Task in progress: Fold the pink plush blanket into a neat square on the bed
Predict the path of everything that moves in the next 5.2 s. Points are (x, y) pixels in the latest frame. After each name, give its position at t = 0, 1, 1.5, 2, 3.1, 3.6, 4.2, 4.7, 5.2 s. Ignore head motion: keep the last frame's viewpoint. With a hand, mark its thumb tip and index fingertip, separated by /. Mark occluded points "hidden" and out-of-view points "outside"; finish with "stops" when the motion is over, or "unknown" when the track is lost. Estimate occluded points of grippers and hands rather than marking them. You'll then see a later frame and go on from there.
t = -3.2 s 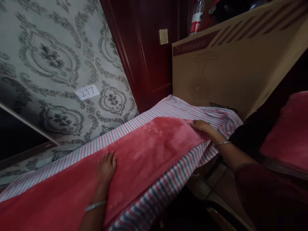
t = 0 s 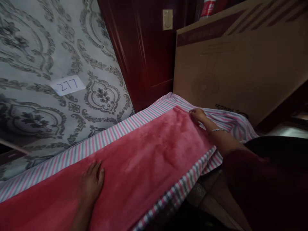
pink plush blanket: (111, 180) (111, 177) (110, 178) (112, 177) (104, 193) (109, 183) (109, 181) (108, 179) (109, 179)
right hand: (189, 114)/(188, 115) (188, 121)/(189, 120) (184, 123)/(183, 123) (210, 121)/(208, 122) (183, 80)/(179, 78) (191, 121)/(192, 122) (202, 125)/(202, 123) (211, 130)/(209, 128) (212, 126)/(210, 124)

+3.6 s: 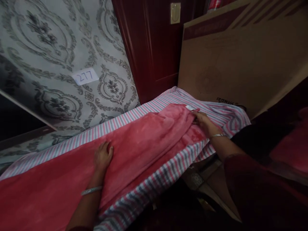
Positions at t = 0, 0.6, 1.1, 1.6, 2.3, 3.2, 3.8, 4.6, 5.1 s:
pink plush blanket: (117, 159) (117, 158) (116, 157) (116, 156) (117, 156) (119, 154) (120, 151) (121, 150) (121, 153)
left hand: (111, 146)/(110, 142) (112, 146)/(110, 141) (112, 145)/(111, 141) (111, 145)/(110, 141) (111, 145)/(110, 141) (115, 140)/(115, 139) (167, 142)/(171, 137) stops
right hand: (191, 111)/(191, 113) (201, 116)/(201, 115) (209, 121)/(208, 120) (210, 117)/(209, 116) (212, 115)/(210, 110) (197, 117)/(196, 119) (184, 107)/(183, 104) (183, 112)/(179, 107) (181, 102)/(178, 102)

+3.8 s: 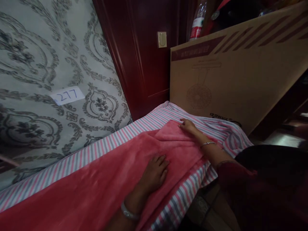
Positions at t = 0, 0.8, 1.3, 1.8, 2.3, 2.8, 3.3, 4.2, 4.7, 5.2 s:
pink plush blanket: (108, 185) (109, 182) (109, 187) (109, 186) (110, 185) (108, 192) (109, 195) (120, 190) (118, 187) (118, 186)
left hand: (166, 171)/(170, 163) (167, 170)/(170, 162) (168, 171)/(171, 163) (168, 171)/(171, 163) (168, 171)/(171, 163) (168, 171)/(171, 163) (168, 171)/(171, 163) (132, 140)/(133, 143) (132, 145)/(130, 144) (128, 142)/(126, 145)
right hand: (180, 125)/(179, 121) (179, 130)/(174, 123) (176, 119)/(174, 119) (175, 122)/(177, 122) (181, 122)/(183, 126) (173, 116)/(174, 116) (174, 114)/(176, 117) (175, 118)/(176, 120) stops

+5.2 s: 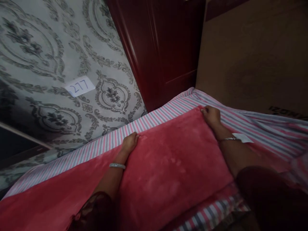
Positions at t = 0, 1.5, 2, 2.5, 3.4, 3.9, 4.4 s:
pink plush blanket: (126, 180) (117, 185) (107, 196) (98, 206) (91, 224) (96, 210) (97, 213)
left hand: (138, 135)/(137, 138) (124, 140)/(125, 144) (117, 145)/(116, 148) (118, 147)/(117, 144) outside/(151, 215) (193, 208)/(196, 198) (197, 218)/(204, 202)
right hand: (201, 110)/(201, 110) (256, 141)/(257, 140) unknown

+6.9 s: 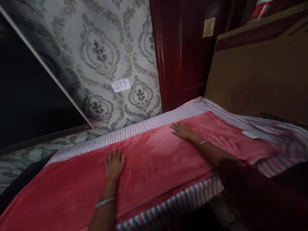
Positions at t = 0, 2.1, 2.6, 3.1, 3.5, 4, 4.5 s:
pink plush blanket: (137, 166) hidden (143, 155) (141, 158) (142, 162) (142, 168) (141, 176)
left hand: (122, 156)/(119, 150) (118, 149)/(113, 146) unknown

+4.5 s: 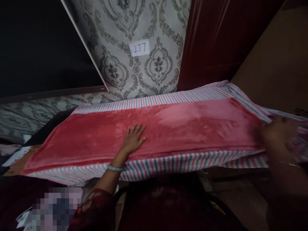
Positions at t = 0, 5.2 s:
pink plush blanket: (147, 132) (156, 133)
left hand: (145, 137)/(144, 127) (127, 136)/(130, 134)
right hand: (254, 116)/(256, 110) (159, 115)/(158, 112)

